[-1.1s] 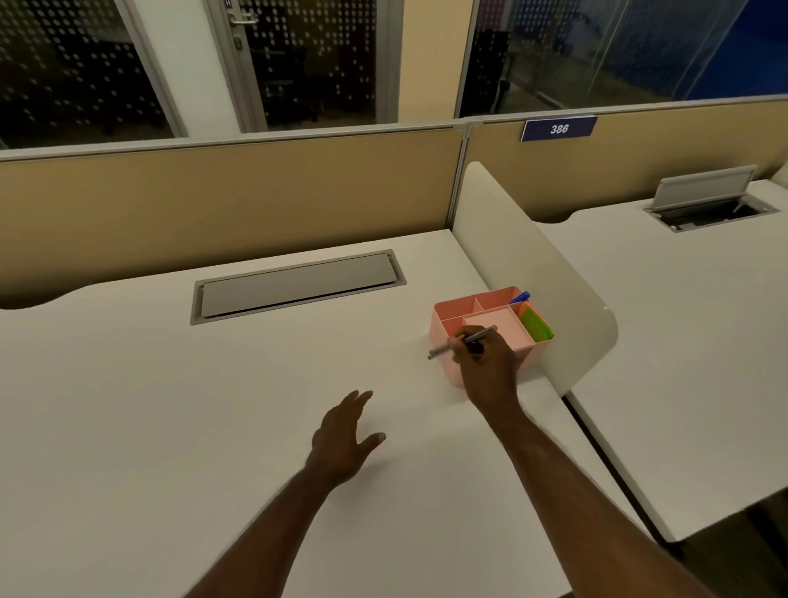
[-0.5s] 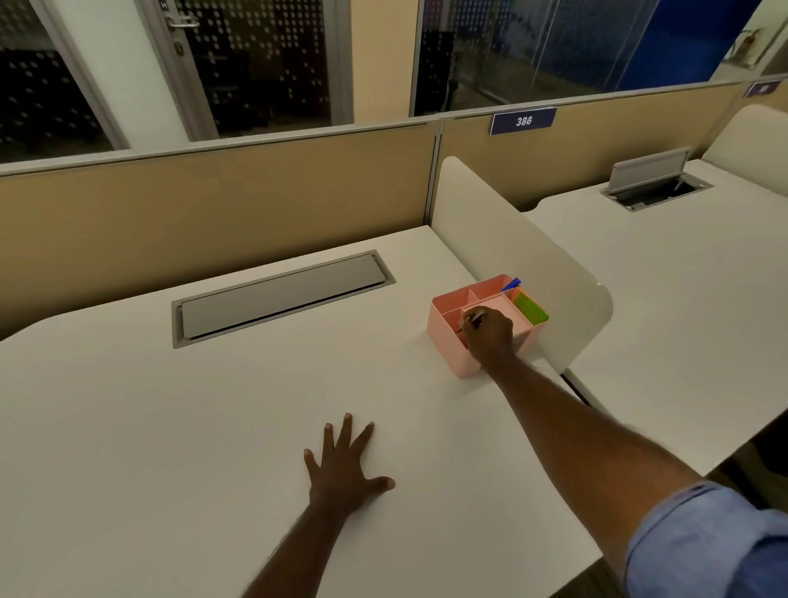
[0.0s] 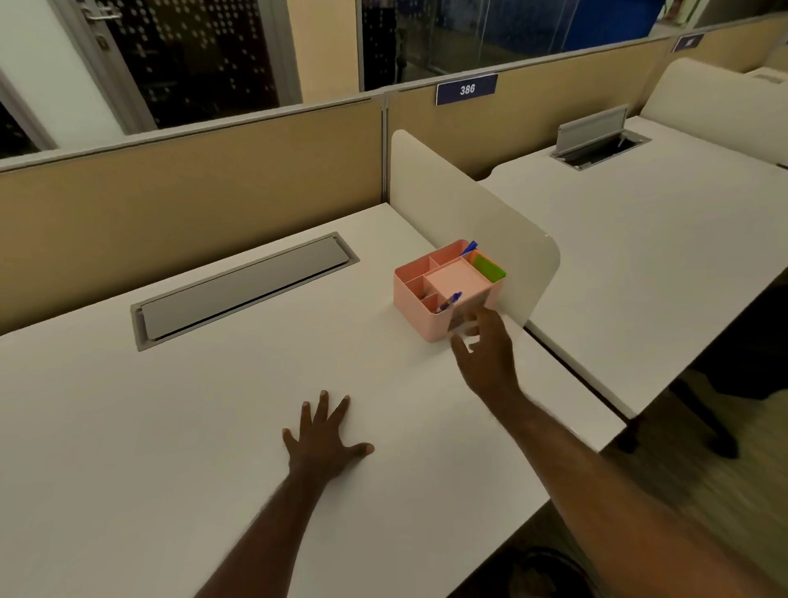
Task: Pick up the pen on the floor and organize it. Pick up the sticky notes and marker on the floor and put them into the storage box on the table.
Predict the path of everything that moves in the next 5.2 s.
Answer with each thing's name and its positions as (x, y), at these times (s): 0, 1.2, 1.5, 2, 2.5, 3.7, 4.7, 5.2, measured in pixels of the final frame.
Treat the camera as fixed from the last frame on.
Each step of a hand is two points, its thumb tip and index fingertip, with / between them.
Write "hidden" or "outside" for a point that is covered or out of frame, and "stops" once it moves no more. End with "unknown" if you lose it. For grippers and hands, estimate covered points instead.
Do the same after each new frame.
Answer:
left hand: (372, 444)/(344, 394) outside outside outside outside outside outside outside
right hand: (454, 345)/(465, 318) outside outside outside outside outside outside outside

